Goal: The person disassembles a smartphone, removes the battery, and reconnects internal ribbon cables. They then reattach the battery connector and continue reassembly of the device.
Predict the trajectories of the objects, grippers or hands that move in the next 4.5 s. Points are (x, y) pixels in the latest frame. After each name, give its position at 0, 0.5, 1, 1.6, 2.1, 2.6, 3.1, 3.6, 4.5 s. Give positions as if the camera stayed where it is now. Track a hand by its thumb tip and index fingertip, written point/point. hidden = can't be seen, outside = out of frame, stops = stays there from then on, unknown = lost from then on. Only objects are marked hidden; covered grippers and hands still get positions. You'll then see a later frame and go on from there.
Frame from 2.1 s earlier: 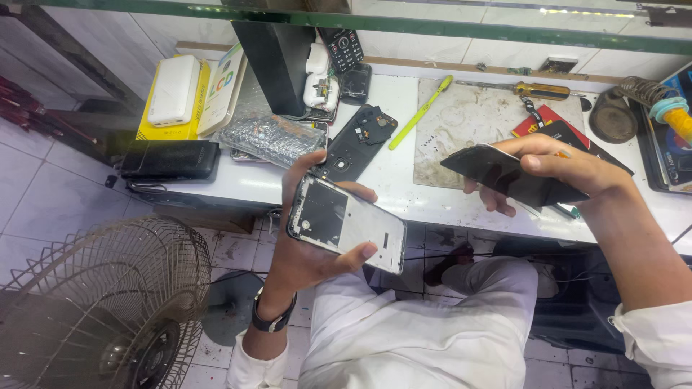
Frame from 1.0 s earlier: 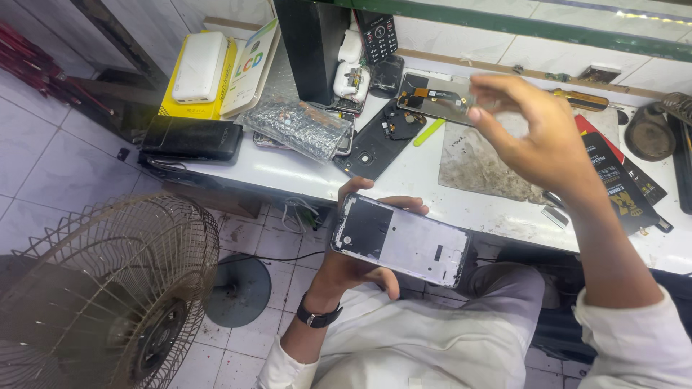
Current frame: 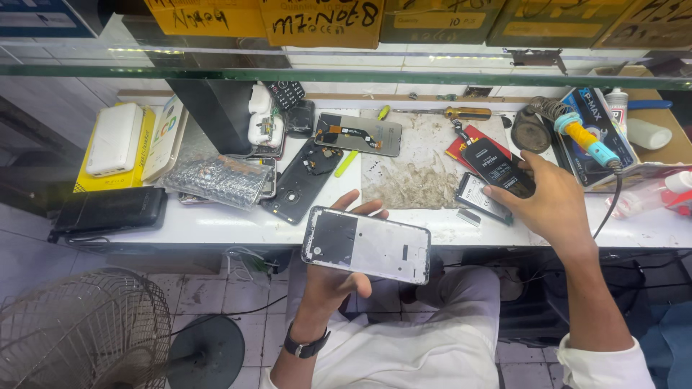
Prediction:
smartphone chassis with silver midplate: (367, 245) (377, 263) (372, 260) (357, 239) (371, 248) (388, 248) (277, 293) (338, 287) (460, 274)
left hand: (366, 294)/(354, 195) (341, 263)/(383, 209) (345, 265)/(380, 205) (361, 249)/(367, 194) (377, 256)/(382, 206) (394, 253)/(397, 207) (271, 283)/(266, 232) (265, 275)/(257, 225) (467, 282)/(474, 226)
right hand: (487, 192)/(526, 152) (536, 164)/(499, 159) (489, 171)/(507, 152) (416, 302)/(395, 286) (441, 309)/(409, 302) (533, 299)/(535, 298) outside outside (583, 377)/(591, 362)

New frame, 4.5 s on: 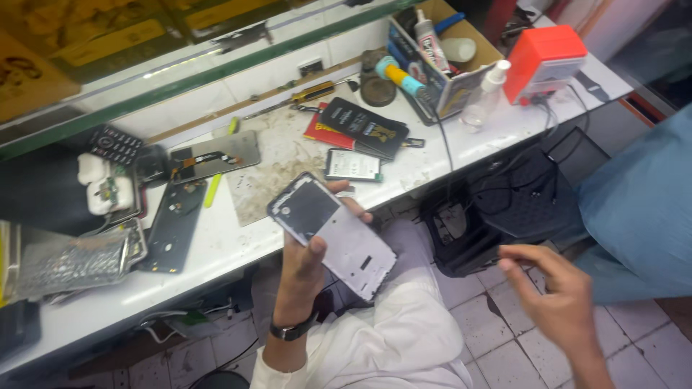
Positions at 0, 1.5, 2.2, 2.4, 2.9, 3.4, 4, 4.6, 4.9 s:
smartphone chassis with silver midplate: (332, 236) (199, 212) (210, 205) (214, 205) (218, 235) (261, 285) (247, 242) (237, 231) (238, 231)
phone display with printed black film and long orange flex cable: (363, 125) (363, 125) (366, 101) (374, 96) (345, 148) (325, 214) (315, 204) (311, 192) (316, 196)
left hand: (321, 243)/(342, 184) (200, 217)/(189, 171) (200, 208)/(204, 165) (203, 208)/(209, 166) (186, 233)/(226, 189) (252, 285)/(273, 245) (264, 247)/(252, 209) (259, 239)/(245, 200) (255, 238)/(249, 200)
right hand: (507, 269)/(509, 253) (263, 140)/(252, 130) (359, 115)/(375, 70) (369, 118)/(387, 71) (351, 145)/(328, 120) (327, 248)/(328, 188) (360, 207)/(341, 213) (353, 200)/(344, 216) (355, 201)/(346, 215)

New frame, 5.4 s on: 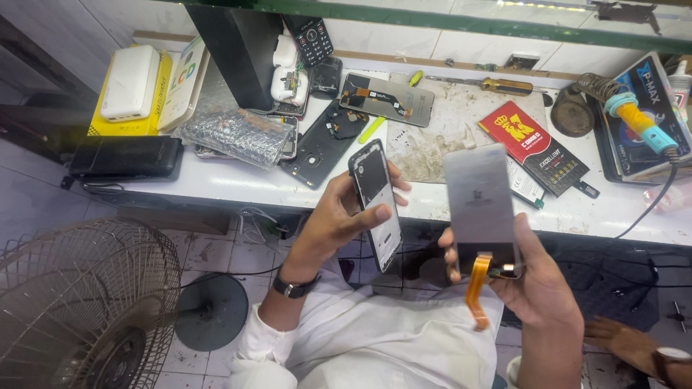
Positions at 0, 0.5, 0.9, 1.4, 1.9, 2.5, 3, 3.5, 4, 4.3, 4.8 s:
smartphone chassis with silver midplate: (375, 205) (373, 252) (353, 227) (379, 237) (383, 237) (396, 249) (384, 242) (397, 255) (412, 264) (422, 271) (425, 273)
phone display with printed black film and long orange flex cable: (482, 212) (509, 192) (510, 222) (525, 218) (510, 221) (463, 234) (445, 268) (446, 270) (468, 257) (458, 262) (453, 261)
left hand: (389, 212)/(398, 176) (369, 239)/(386, 209) (350, 213)/(357, 185) (399, 242)/(390, 202) (400, 237)/(391, 202) (416, 259)/(403, 213) (408, 248)/(392, 203) (416, 254)/(407, 219) (441, 279)/(422, 229) (450, 296)/(434, 242) (456, 298)/(435, 244)
right hand: (524, 211)/(459, 221) (459, 230)/(503, 164) (470, 273)/(505, 199) (473, 265)/(527, 188) (466, 277)/(512, 201) (445, 301)/(461, 217) (448, 324)/(448, 250) (449, 323)/(454, 259) (459, 305)/(465, 245) (447, 306)/(456, 247) (442, 309)/(457, 247)

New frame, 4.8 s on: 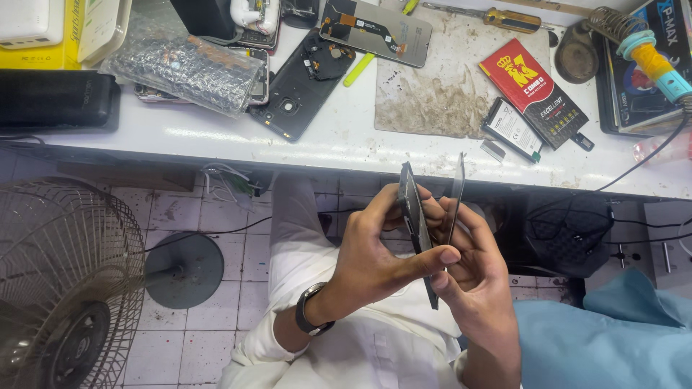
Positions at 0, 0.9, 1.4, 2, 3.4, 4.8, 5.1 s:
smartphone chassis with silver midplate: (418, 233) (425, 235) (429, 223) (476, 203) (454, 202) (458, 215) (460, 213)
phone display with printed black film and long orange flex cable: (452, 221) (450, 225) (435, 223) (489, 226) (458, 217) (462, 217) (465, 216)
left hand: (455, 262)/(428, 200) (456, 255)/(434, 205) (462, 227)/(432, 200) (453, 199)/(451, 185) (412, 172)/(493, 186) (423, 184)/(493, 216) (427, 183)/(492, 216)
right hand: (435, 272)/(449, 202) (432, 278)/(452, 213) (430, 290)/(442, 207) (522, 248)/(473, 220) (468, 263)/(458, 234) (459, 269)/(445, 250) (464, 271)/(450, 252)

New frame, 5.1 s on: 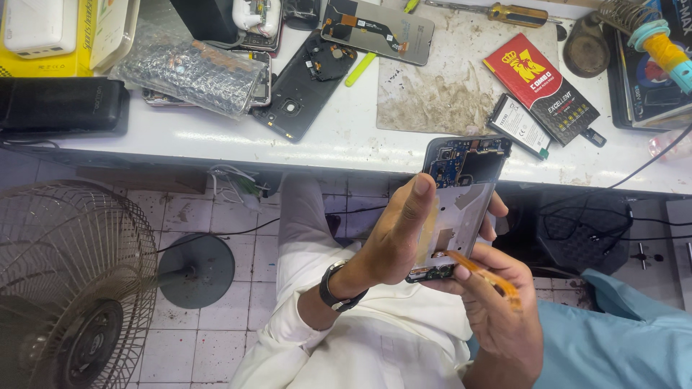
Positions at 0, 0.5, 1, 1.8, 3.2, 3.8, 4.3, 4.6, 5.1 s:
smartphone chassis with silver midplate: (456, 209) (457, 207) (456, 209) (420, 204) (416, 201) (403, 199) (400, 202) (401, 206) (423, 211)
phone display with printed black film and long orange flex cable: (461, 211) (462, 209) (460, 211) (427, 211) (421, 209) (410, 205) (407, 206) (404, 208) (425, 214)
left hand: (416, 176)/(487, 210) (418, 179)/(487, 210) (410, 188)/(483, 212) (368, 151)/(462, 163) (379, 149)/(448, 156) (357, 149)/(433, 153) (353, 151)/(430, 153) (356, 169)/(422, 148) (378, 183)/(450, 161)
right hand: (463, 267)/(449, 248) (469, 266)/(453, 251) (466, 261)/(450, 243) (456, 278)/(461, 259) (444, 272)/(447, 255) (439, 273)/(441, 256) (436, 275)/(440, 258) (438, 268)/(436, 248) (447, 266)/(456, 254)

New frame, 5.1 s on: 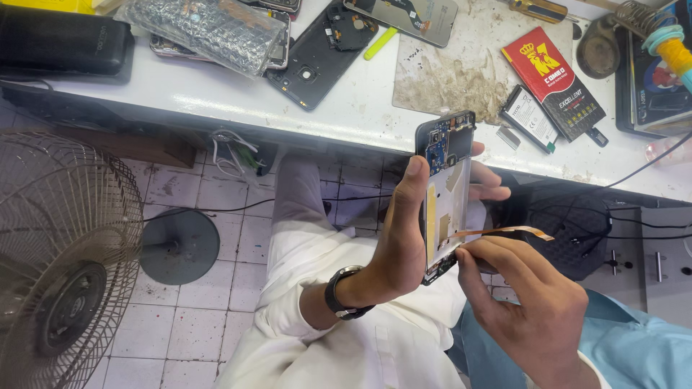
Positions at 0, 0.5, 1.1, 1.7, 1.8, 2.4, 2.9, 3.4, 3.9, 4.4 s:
smartphone chassis with silver midplate: (446, 197) (444, 194) (453, 208) (440, 198) (438, 198) (461, 205) (436, 260) (501, 300) (502, 301) (502, 311)
phone display with printed black film and long orange flex cable: (448, 200) (448, 199) (457, 211) (446, 202) (444, 202) (461, 208) (438, 252) (497, 292) (498, 293) (498, 302)
left hand: (407, 162)/(475, 149) (397, 144)/(480, 142) (420, 147)/(494, 169) (399, 145)/(473, 156) (397, 145)/(470, 156) (420, 181)/(487, 169) (382, 304)/(432, 211) (488, 304)/(492, 290) (489, 305)/(484, 286) (488, 309)/(484, 298)
right hand: (461, 255)/(472, 244) (474, 263)/(482, 251) (479, 286)/(486, 266) (467, 285)/(471, 265) (465, 281)/(472, 262) (467, 272)/(479, 259) (510, 247)/(488, 232) (517, 271)/(524, 250) (509, 289)/(527, 263) (508, 296)/(523, 281)

